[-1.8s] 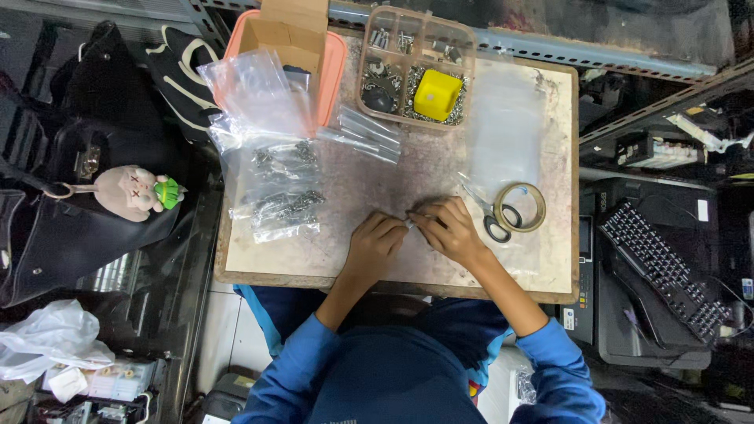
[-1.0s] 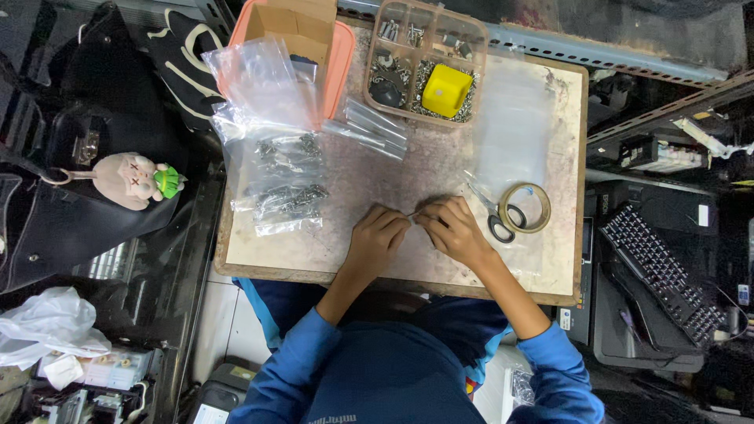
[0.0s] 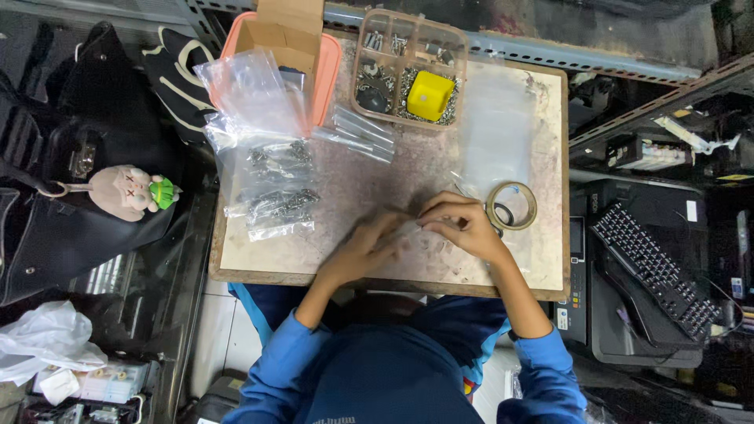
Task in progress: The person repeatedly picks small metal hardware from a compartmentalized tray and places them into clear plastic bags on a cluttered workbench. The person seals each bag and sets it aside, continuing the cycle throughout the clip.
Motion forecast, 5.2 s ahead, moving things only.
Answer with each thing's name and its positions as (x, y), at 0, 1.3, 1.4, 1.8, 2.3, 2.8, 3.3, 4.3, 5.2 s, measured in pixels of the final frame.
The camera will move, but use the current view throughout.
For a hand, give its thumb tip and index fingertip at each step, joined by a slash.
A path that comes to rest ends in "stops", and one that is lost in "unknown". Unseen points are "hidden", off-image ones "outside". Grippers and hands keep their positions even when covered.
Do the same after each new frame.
rolled clear plastic bag of hardware: (406, 227) (412, 240) (407, 242) (396, 177) (347, 135) hidden hidden hidden hidden
clear plastic bag with small screws: hidden hidden hidden hidden hidden (271, 162) (354, 174) (418, 209) (401, 217)
left hand: (403, 239)/(412, 221) (411, 249)/(420, 247) (408, 245)/(417, 251) (331, 229)/(341, 224) (281, 234)/(294, 234) (278, 235)/(290, 235) (312, 228)/(317, 222) (392, 212)/(398, 205) (385, 227)/(396, 219)
right hand: (422, 226)/(419, 225) (432, 246)/(431, 218) (426, 241)/(427, 230) (415, 181)/(422, 171) (361, 145)/(358, 143) (298, 179)/(281, 160) (379, 220)/(369, 210) (434, 226)/(437, 223) (420, 229)/(407, 219)

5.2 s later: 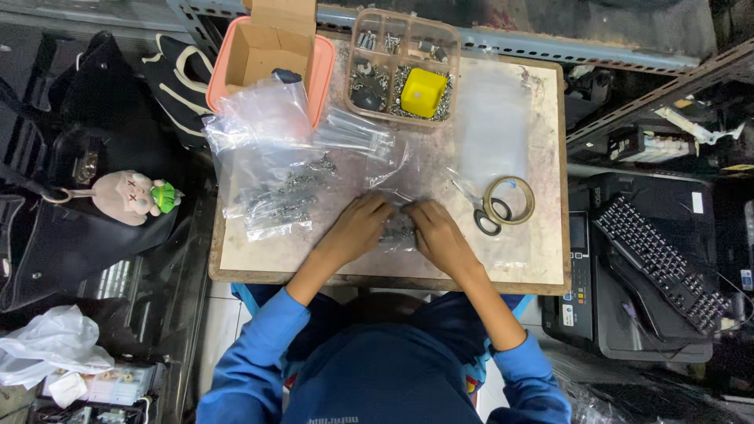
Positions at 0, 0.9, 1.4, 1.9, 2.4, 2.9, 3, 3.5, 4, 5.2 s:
clear plastic bag with small screws: (397, 212) (395, 215) (402, 211) (403, 200) (403, 203) (404, 203) (404, 203) (404, 214) (399, 212) (422, 223)
left hand: (381, 223)/(393, 214) (366, 255)/(375, 228) (409, 258)/(417, 230) (418, 262)/(416, 235) (409, 258)/(412, 235) (407, 227)/(432, 224) (406, 233)/(434, 224) (400, 223)/(423, 209) (397, 201)/(372, 165) (407, 222)/(418, 216)
right hand: (416, 224)/(403, 214) (403, 258)/(402, 233) (431, 209)/(435, 200) (420, 202)/(426, 200) (422, 202)/(429, 194) (430, 242)/(422, 235) (431, 242)/(422, 234) (414, 245)/(414, 237) (423, 227)/(432, 214) (423, 240)/(432, 234)

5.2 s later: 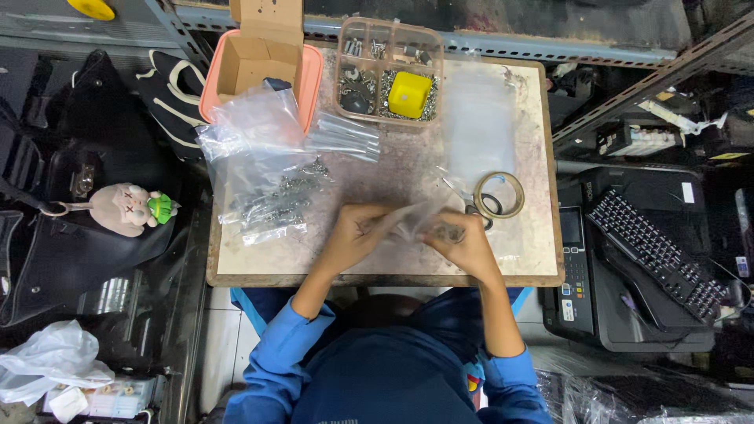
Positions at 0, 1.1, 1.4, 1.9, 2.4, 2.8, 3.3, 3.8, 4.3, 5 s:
clear plastic bag with small screws: (412, 220) (391, 203) (395, 204) (392, 203) (394, 208) (395, 209) (394, 212) (394, 213) (394, 216) (399, 219)
left hand: (398, 218)/(408, 212) (363, 141)/(343, 112) (394, 251)/(405, 234) (374, 250)/(374, 236) (373, 242)/(371, 243) (385, 258)/(389, 252) (377, 250)/(380, 241) (377, 236)/(372, 236) (363, 234)/(359, 234) (379, 240)/(384, 231)
right hand: (415, 237)/(423, 231) (413, 236)/(418, 219) (403, 251)/(396, 232) (408, 238)/(403, 235) (413, 245)/(415, 230) (403, 246)/(397, 242) (407, 243)/(404, 237) (410, 231)/(411, 229) (413, 237)/(424, 237) (421, 238)/(416, 229)

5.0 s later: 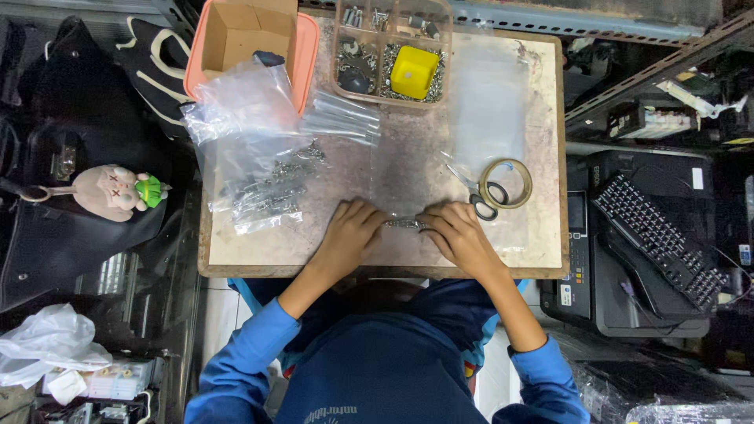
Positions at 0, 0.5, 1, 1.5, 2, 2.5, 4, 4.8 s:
left hand: (380, 229)/(386, 220) (372, 219)/(365, 220) (377, 229)/(384, 219) (377, 215)/(358, 208) (374, 219)/(371, 213) (374, 222)/(379, 210) (382, 202)/(377, 187) (394, 216)/(393, 204)
right hand: (424, 229)/(419, 219) (423, 223)/(424, 215) (425, 222)/(422, 219) (419, 220)/(417, 209) (425, 218)/(423, 213) (424, 219)/(419, 209) (411, 215)/(407, 207) (415, 213)/(415, 213)

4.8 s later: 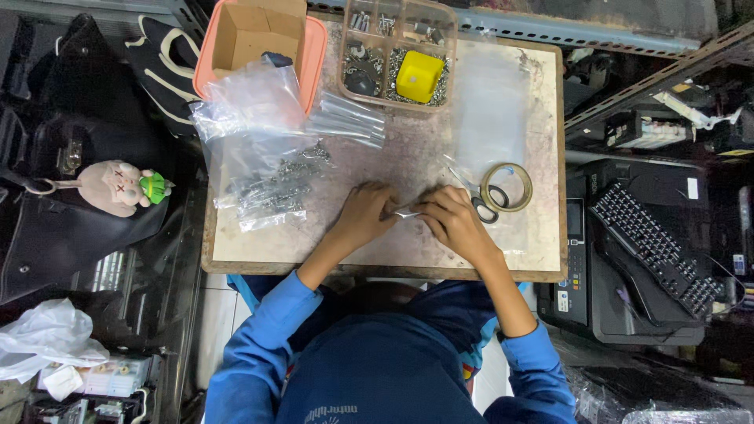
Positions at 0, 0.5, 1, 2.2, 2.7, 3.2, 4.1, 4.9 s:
clear plastic bag with small screws: (406, 211) (410, 212) (402, 200) (392, 194) stops
left hand: (395, 217)/(395, 205) (396, 217)/(402, 216) (385, 211)/(391, 214) (387, 214)/(389, 212) (389, 210)/(385, 216) (387, 210)/(382, 216) stops
right hand: (418, 213)/(418, 213) (411, 217)/(408, 207) (416, 194)/(413, 197) (376, 108)/(381, 100) (372, 106)/(368, 99) (368, 93)/(369, 96) (367, 92)/(371, 91) (366, 92)/(373, 97)

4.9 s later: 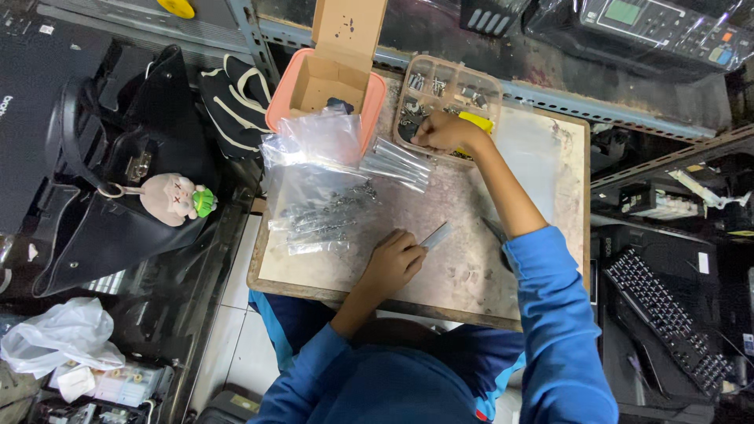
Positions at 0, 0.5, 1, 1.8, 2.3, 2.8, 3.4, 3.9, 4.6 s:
right hand: (415, 143)/(419, 148) (413, 149)/(414, 148) (417, 149)/(415, 150) (419, 145)/(420, 144) (419, 145)/(422, 144) (451, 146)/(447, 148) (440, 277)/(433, 247) (438, 278)/(432, 248) (445, 277)/(433, 250)

